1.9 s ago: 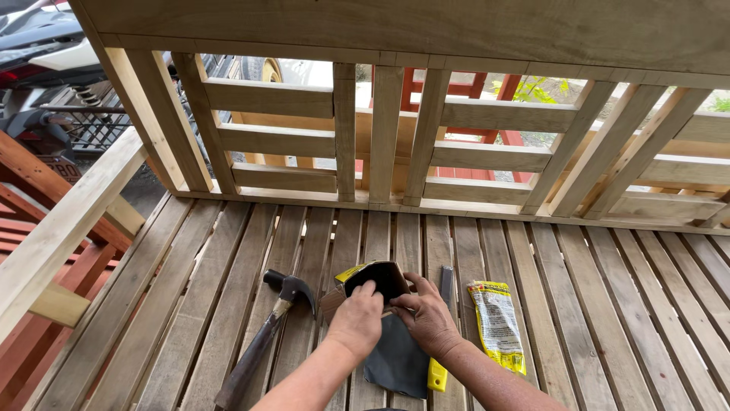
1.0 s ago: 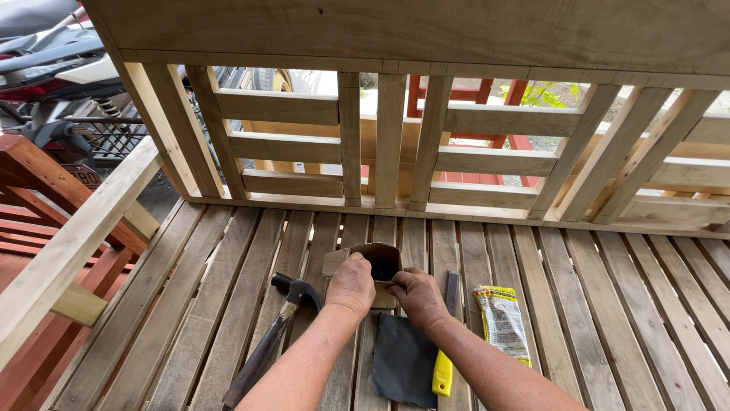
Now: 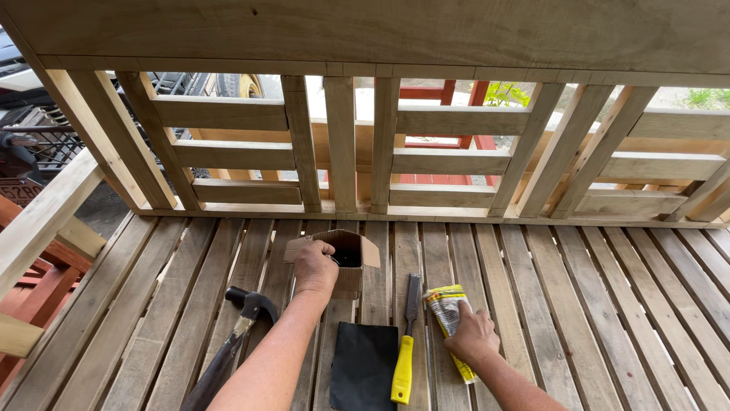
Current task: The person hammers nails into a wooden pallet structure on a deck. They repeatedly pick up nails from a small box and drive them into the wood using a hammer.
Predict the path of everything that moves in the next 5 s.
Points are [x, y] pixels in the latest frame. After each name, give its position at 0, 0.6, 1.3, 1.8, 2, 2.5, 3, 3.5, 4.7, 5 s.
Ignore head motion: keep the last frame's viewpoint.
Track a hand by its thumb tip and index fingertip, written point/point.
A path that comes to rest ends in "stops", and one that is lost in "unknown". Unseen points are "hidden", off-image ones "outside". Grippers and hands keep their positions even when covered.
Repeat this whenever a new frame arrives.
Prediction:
claw hammer: [236, 336] [236, 336] [236, 336] [236, 336] [236, 336] [236, 336] [236, 336] [236, 336] [273, 339] [295, 349]
yellow-handled chisel: [407, 339] [407, 339] [407, 339] [415, 343] [414, 342] [387, 336] [402, 328] stops
yellow and white plastic packet: [452, 322] [489, 258] stops
small metal nail: hidden hidden hidden hidden hidden [351, 252] [337, 259] [321, 267] hidden hidden
left hand: [328, 253]/[332, 251] [324, 254]/[329, 252] [352, 265]/[350, 270] [343, 268]/[342, 274] [347, 264]/[347, 265] [346, 252]/[347, 253] [357, 258]/[356, 247] [310, 271]/[319, 265] [311, 321]/[314, 324] [320, 312]/[307, 314]
right hand: [449, 344]/[462, 308] [397, 269]/[393, 258] [380, 304]/[371, 272] [404, 358]/[420, 331] [405, 360]/[417, 329] [373, 279]/[377, 278] [364, 249]/[363, 255] [324, 267]/[323, 273] [316, 328]/[308, 343] [325, 351]/[332, 351]

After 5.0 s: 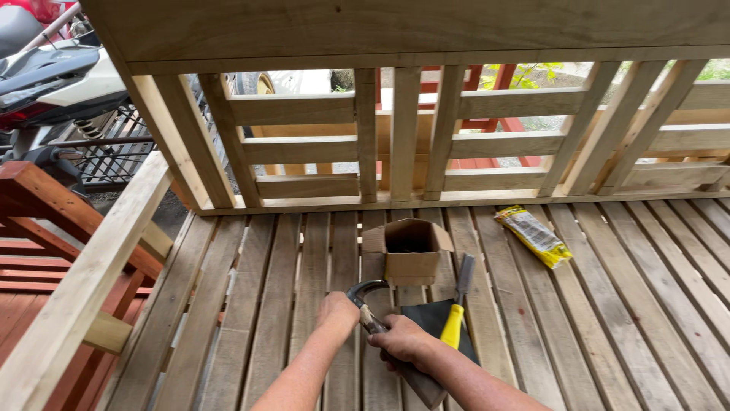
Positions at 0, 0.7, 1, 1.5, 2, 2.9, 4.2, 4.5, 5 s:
claw hammer: [374, 324] [619, 353] [645, 339] [720, 322] outside outside outside stops
small metal nail: hidden hidden hidden [552, 277] [552, 289] [563, 291] stops
left hand: [360, 303]/[347, 305] [482, 280]/[484, 277] [520, 271]/[523, 270] [554, 275]/[555, 274] [552, 288]/[550, 285] [557, 291]/[556, 290] [556, 292]/[559, 291] stops
right hand: [371, 338]/[377, 338] [528, 365]/[528, 347] [555, 353]/[565, 339] [617, 346]/[624, 340] [649, 339]/[651, 331] [654, 347]/[655, 337] [635, 325]/[645, 321] stops

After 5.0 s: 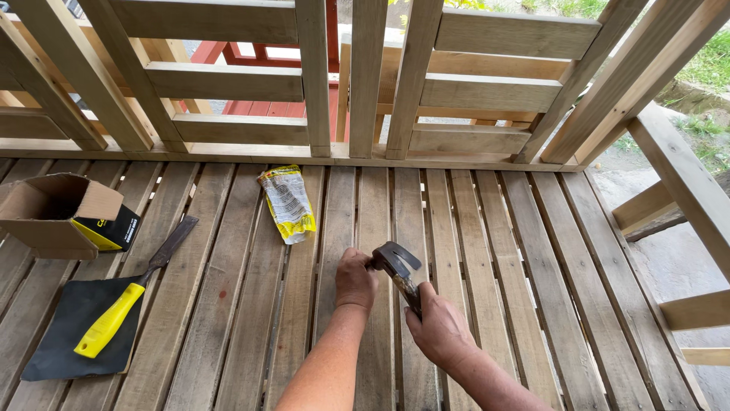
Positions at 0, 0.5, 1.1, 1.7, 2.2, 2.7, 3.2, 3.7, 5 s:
claw hammer: [408, 290] [414, 272] [415, 273] [417, 278] [416, 295] [426, 279] [418, 265] [413, 273] [411, 285]
left hand: [370, 264]/[372, 265] [368, 319]/[376, 289] [375, 325]/[378, 290] [372, 321]/[377, 289] [377, 322]/[360, 287] [372, 323]/[360, 288] stops
right hand: [410, 307]/[421, 305] [408, 290]/[421, 286] [405, 293]/[418, 275] [404, 299]/[416, 293] [414, 317]/[427, 316] [418, 301]/[428, 304] [415, 287]/[428, 288] [409, 292]/[423, 296] [405, 295]/[422, 293]

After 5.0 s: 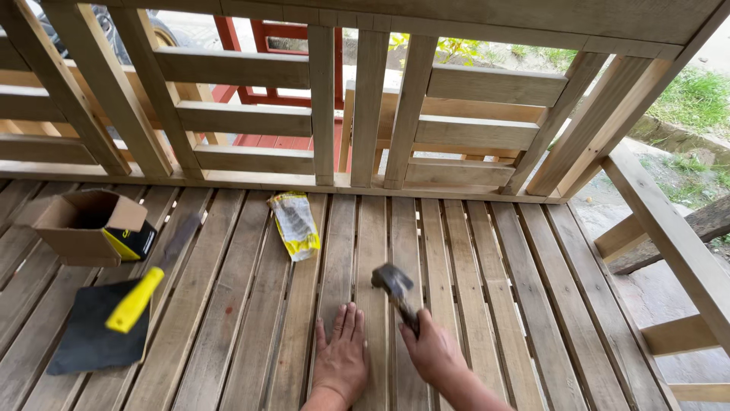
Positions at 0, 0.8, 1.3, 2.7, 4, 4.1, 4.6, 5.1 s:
small cardboard nail box: [90, 227] [90, 227] [90, 227] [90, 227] [90, 227] [90, 227] [165, 242] [161, 241]
claw hammer: [405, 308] [403, 290] [400, 296] [405, 301] [273, 254] [275, 254] [283, 248] [290, 251]
left hand: [365, 343]/[356, 312] [365, 344]/[357, 312] [364, 342]/[356, 311] [359, 345]/[355, 313] [168, 234]/[165, 230] [175, 233]/[173, 233] [196, 229]/[199, 229] [186, 229]/[190, 231]
right hand: [399, 318]/[416, 316] [399, 309]/[414, 318] [396, 315]/[413, 323] [397, 316]/[412, 321] [265, 273]/[286, 281] [267, 272]/[288, 281] [272, 266]/[291, 276] [278, 267]/[298, 278]

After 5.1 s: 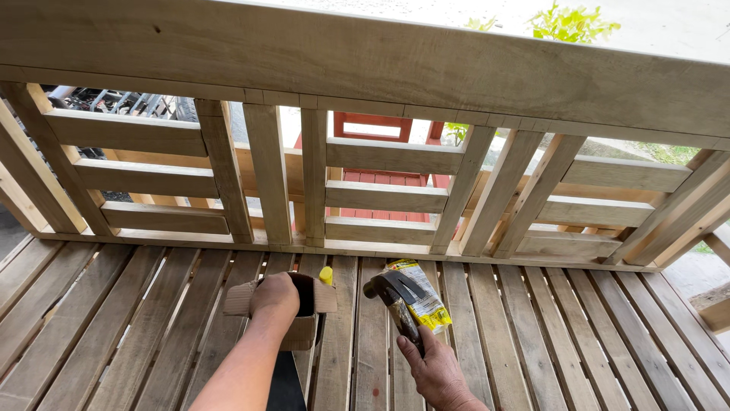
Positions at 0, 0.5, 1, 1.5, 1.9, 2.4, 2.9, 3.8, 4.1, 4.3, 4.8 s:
claw hammer: [404, 317] [407, 327] [456, 343] [506, 369] [497, 380] [497, 385] [493, 386] [494, 379] [495, 378] [500, 377] [509, 362]
small metal nail: hidden [298, 295] [352, 316] [402, 336] [439, 351] [446, 353] stops
left hand: [285, 289]/[285, 290] [286, 297]/[288, 298] [377, 323]/[378, 326] [432, 362]/[434, 363] [439, 352]/[441, 347] [438, 355]/[444, 350] [442, 356]/[446, 354] [448, 357]/[444, 355] [449, 356]/[445, 349] [452, 378]/[445, 354] [453, 357]/[447, 349]
right hand: [399, 336]/[411, 345] [405, 347]/[419, 356] [454, 364]/[465, 380] [503, 389]/[514, 406] [499, 401]/outside [499, 405]/outside [494, 405]/outside [493, 397]/outside [496, 396]/[511, 410] [499, 395]/[511, 409] [507, 382]/[514, 387]

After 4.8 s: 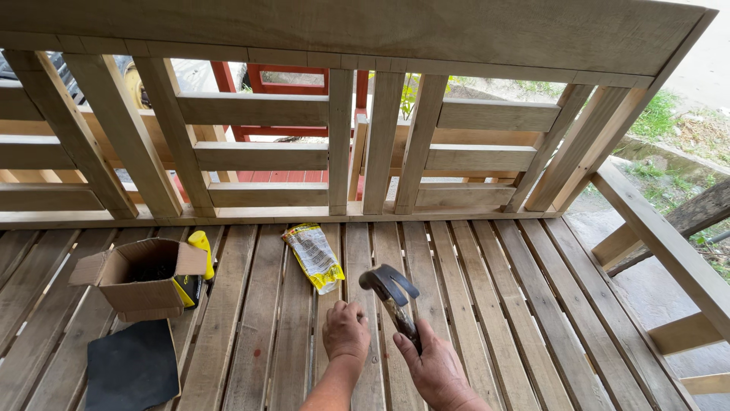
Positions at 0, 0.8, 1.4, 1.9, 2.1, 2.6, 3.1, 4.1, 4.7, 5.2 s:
claw hammer: [401, 316] [396, 338] [397, 335] [415, 312] [395, 329] [387, 319] [407, 333] [408, 340] [415, 293] [412, 306]
left hand: [366, 320]/[360, 313] [362, 321]/[361, 321] [367, 320]/[362, 317] [353, 364]/[359, 340] [363, 371]/[361, 350] [356, 361]/[359, 340] [368, 321]/[363, 315] [347, 363]/[352, 338] [348, 362]/[353, 333] [349, 373]/[353, 338]
right hand: [396, 334]/[408, 340] [394, 358]/[415, 369] [396, 353]/[416, 365] [407, 336]/[415, 331] [392, 345]/[407, 354] [386, 338]/[401, 346] [406, 353]/[416, 358] [408, 362]/[420, 367] [410, 320]/[409, 325] [411, 331]/[419, 339]

